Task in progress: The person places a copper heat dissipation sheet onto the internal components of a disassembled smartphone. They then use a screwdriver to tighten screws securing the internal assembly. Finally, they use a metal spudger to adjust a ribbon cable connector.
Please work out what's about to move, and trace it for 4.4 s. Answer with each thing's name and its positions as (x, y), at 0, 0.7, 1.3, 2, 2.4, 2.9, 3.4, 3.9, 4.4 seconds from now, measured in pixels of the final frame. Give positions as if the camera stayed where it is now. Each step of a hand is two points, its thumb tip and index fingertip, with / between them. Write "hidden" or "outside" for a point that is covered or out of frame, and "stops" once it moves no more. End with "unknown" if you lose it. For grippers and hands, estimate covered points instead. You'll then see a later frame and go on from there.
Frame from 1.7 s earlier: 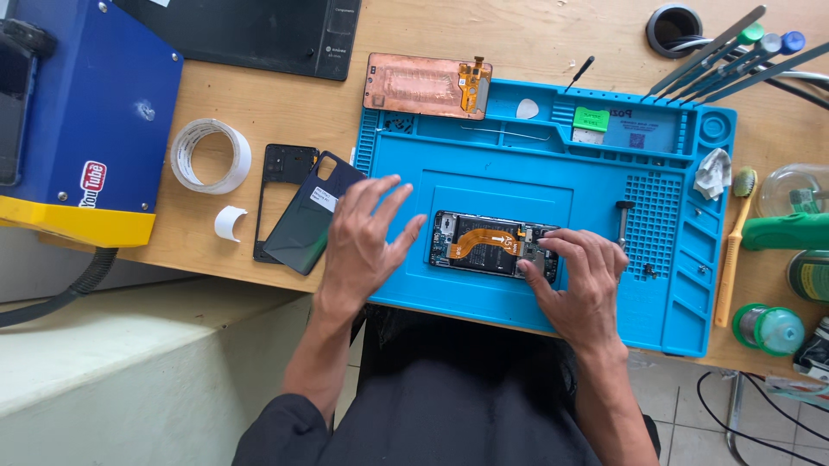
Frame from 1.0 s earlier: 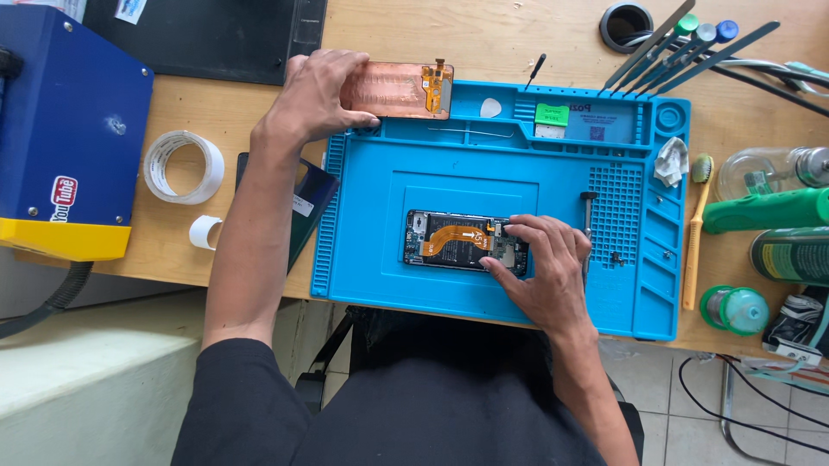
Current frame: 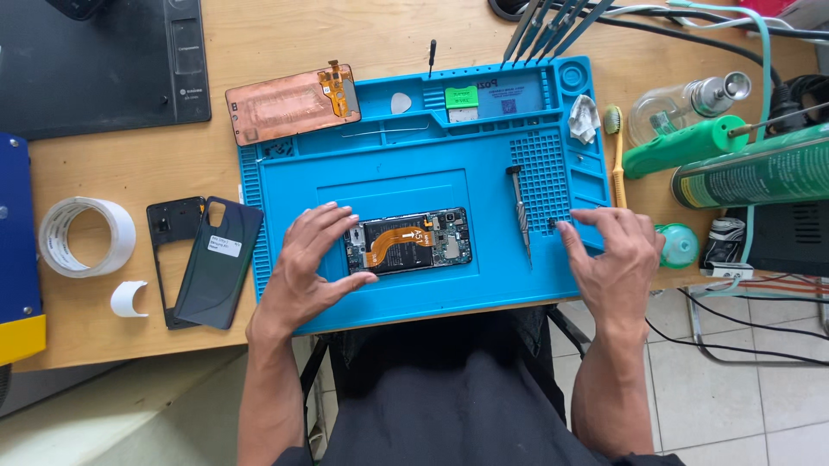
left hand: (374, 277)/(359, 217) (357, 266)/(341, 224) (354, 273)/(343, 243) (342, 260)/(343, 261) (353, 266)/(350, 256) (365, 273)/(356, 255) (353, 275)/(346, 255) stops
right hand: (564, 220)/(575, 215) (550, 232)/(563, 227) (416, 256)/(407, 245) (362, 245)/(359, 238) (361, 242)/(363, 226) (356, 241)/(362, 218) stops

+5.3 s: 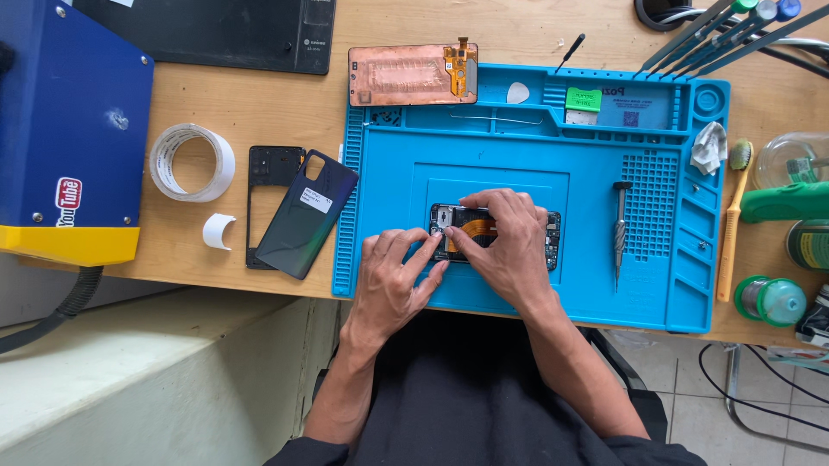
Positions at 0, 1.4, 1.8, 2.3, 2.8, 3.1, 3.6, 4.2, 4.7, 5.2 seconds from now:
left hand: (444, 262)/(442, 238) (443, 264)/(438, 242) (443, 264)/(437, 241) (445, 264)/(442, 239) (442, 269)/(442, 247) (443, 271)/(443, 253) stops
right hand: (451, 230)/(464, 205) (442, 231)/(455, 209) (443, 232)/(461, 211) (453, 229)/(463, 208) (456, 234)/(463, 212) (455, 236)/(462, 214) (454, 239)/(458, 218) (450, 238)/(458, 219) (454, 239)/(458, 220) (450, 242)/(455, 225)

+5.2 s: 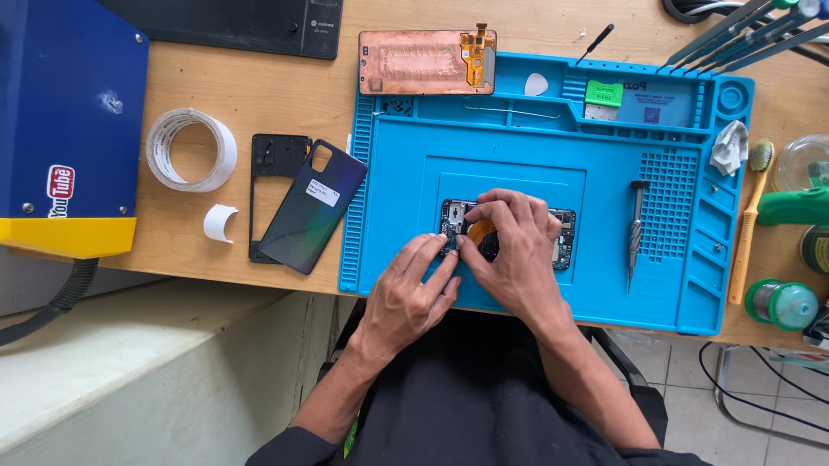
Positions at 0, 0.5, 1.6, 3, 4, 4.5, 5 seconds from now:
opened smartphone with orange ribbon cable: (508, 234) (507, 235) (506, 236) (507, 237) (511, 241) (516, 193) (527, 226)
left hand: (458, 275)/(457, 253) (460, 275)/(458, 251) (457, 278)/(456, 252) (458, 279)/(455, 252) (523, 277)/(520, 219) (525, 198)/(505, 156) (491, 261)/(489, 232)
right hand: (463, 240)/(469, 223) (464, 240)/(475, 228) (467, 249)/(475, 225) (465, 251)/(474, 222) (601, 260)/(609, 255) (571, 272)/(580, 240) (593, 246)/(589, 229)

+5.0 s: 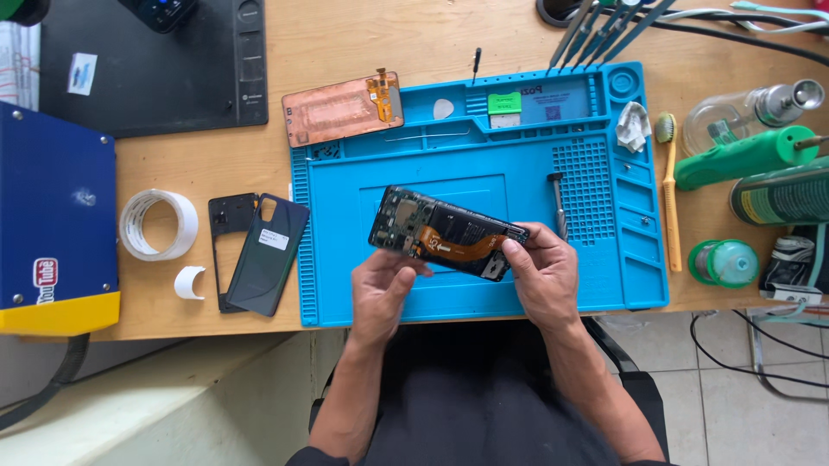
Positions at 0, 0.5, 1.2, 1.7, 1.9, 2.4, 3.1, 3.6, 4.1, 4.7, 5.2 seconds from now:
opened smartphone with orange ribbon cable: (447, 234) (449, 265) (445, 276) (441, 276) (441, 275) (440, 263) (449, 244) stops
silver precision screwdriver with black cap: (561, 219) (561, 219) (561, 219) (561, 219) (561, 219) (561, 219) (561, 219) (560, 222) (559, 222) (575, 219) (664, 258)
left hand: (414, 272)/(415, 247) (442, 279)/(405, 241) (439, 282)/(406, 275) (435, 282)/(400, 275) (435, 282)/(402, 275) (433, 267)/(403, 254) (437, 239)/(417, 216) (410, 285)/(418, 263) (417, 285)/(421, 267) (435, 291)/(435, 261) (491, 279)/(491, 247)
right hand: (510, 241)/(506, 227) (497, 254)/(489, 251) (492, 265)/(487, 263) (490, 271)/(490, 254) (488, 266)/(488, 256) (486, 250)/(491, 225) (544, 232)/(569, 221) (543, 226)/(563, 218) (547, 225)/(563, 217) (571, 230)/(591, 212) (653, 254)/(685, 256)

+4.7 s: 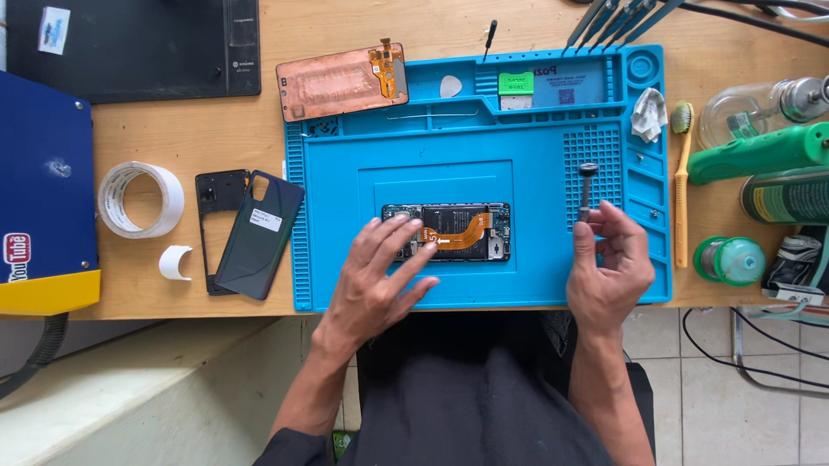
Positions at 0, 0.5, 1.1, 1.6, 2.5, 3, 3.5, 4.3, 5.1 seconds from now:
silver precision screwdriver with black cap: (584, 210) (683, 253) (679, 245) (644, 245) (561, 225) (559, 226) (559, 228) (542, 236) (511, 245)
left hand: (437, 279)/(438, 249) (495, 268)/(497, 235) (495, 270)/(490, 243) (493, 271)/(488, 247) stops
right hand: (582, 222)/(603, 203) (667, 250)/(700, 253) (650, 237)/(686, 239) (622, 243)/(681, 235) (536, 223)/(620, 197) (534, 223)/(617, 198) (534, 225)/(621, 202) (517, 239)/(592, 219) (497, 248)/(517, 236)

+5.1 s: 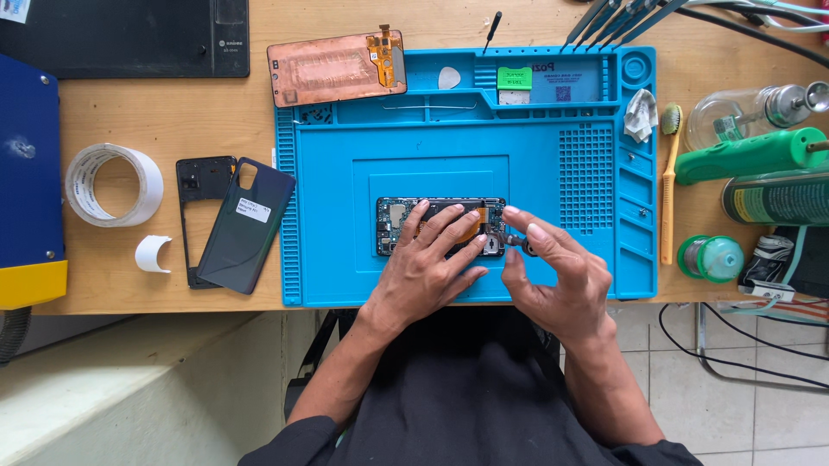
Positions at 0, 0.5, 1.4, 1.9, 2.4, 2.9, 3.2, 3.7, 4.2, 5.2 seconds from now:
silver precision screwdriver with black cap: (517, 241) (518, 232) (508, 230) (518, 233) (518, 231) (520, 234) (517, 229) (505, 230) (503, 238) (663, 247)
left hand: (485, 268)/(483, 243) (485, 268)/(482, 244) (485, 270)/(484, 244) (484, 269)/(484, 244) (486, 268)/(483, 243) (486, 269)/(483, 244) (488, 269)/(487, 236) (491, 270)/(484, 229) (488, 270)/(484, 229) (494, 278)/(493, 226)
right hand: (500, 243)/(523, 231) (506, 237)/(538, 216) (491, 235)/(526, 215) (502, 236)/(551, 220) (499, 237)/(546, 220) (504, 241)/(548, 223) (498, 231)/(536, 210) (492, 237)/(523, 222) (487, 241)/(515, 232) (642, 234)/(714, 257)

